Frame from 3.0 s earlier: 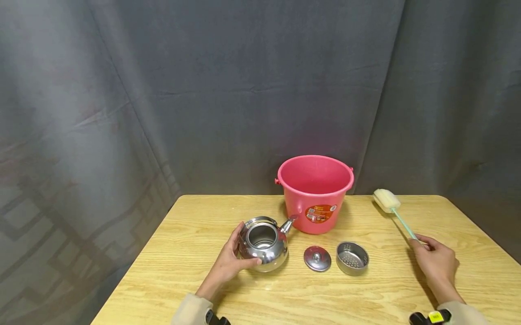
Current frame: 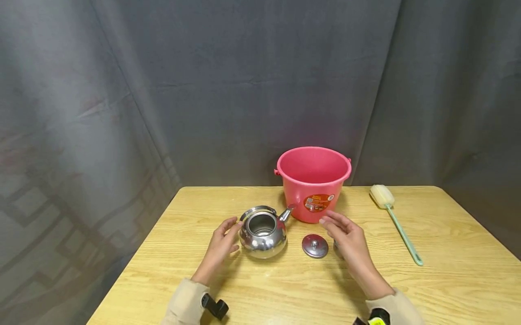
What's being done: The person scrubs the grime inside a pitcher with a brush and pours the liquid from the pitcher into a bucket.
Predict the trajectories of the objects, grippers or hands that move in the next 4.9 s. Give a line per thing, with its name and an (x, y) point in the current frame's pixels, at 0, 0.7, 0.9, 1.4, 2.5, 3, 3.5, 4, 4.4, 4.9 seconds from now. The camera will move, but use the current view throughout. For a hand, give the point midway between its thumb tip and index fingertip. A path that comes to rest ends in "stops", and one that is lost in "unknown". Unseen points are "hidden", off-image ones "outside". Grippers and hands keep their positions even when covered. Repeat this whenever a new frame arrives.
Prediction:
stainless steel teapot: (263, 233) (263, 233) (263, 233) (263, 233) (262, 234) (262, 235) (262, 231) (262, 229) (264, 223) (273, 216)
left hand: (240, 222) (244, 225) (244, 224) (246, 225) (245, 225) (246, 225) (245, 221) (243, 217) (247, 208) (257, 200)
right hand: (329, 216) (292, 218) (287, 221) (282, 225) (282, 228) (282, 228) (283, 225) (284, 223) (287, 220) (301, 210)

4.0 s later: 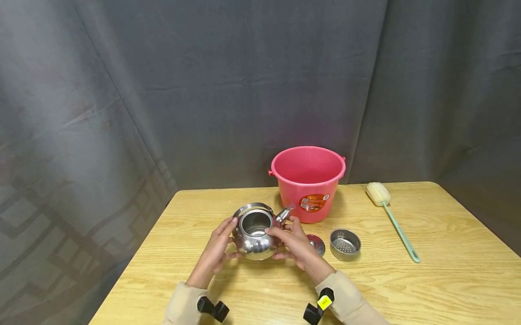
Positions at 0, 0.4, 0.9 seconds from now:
stainless steel teapot: (257, 231) (259, 225) (267, 218)
left hand: (239, 220) (242, 210) (251, 203)
right hand: (279, 225) (282, 222) (296, 211)

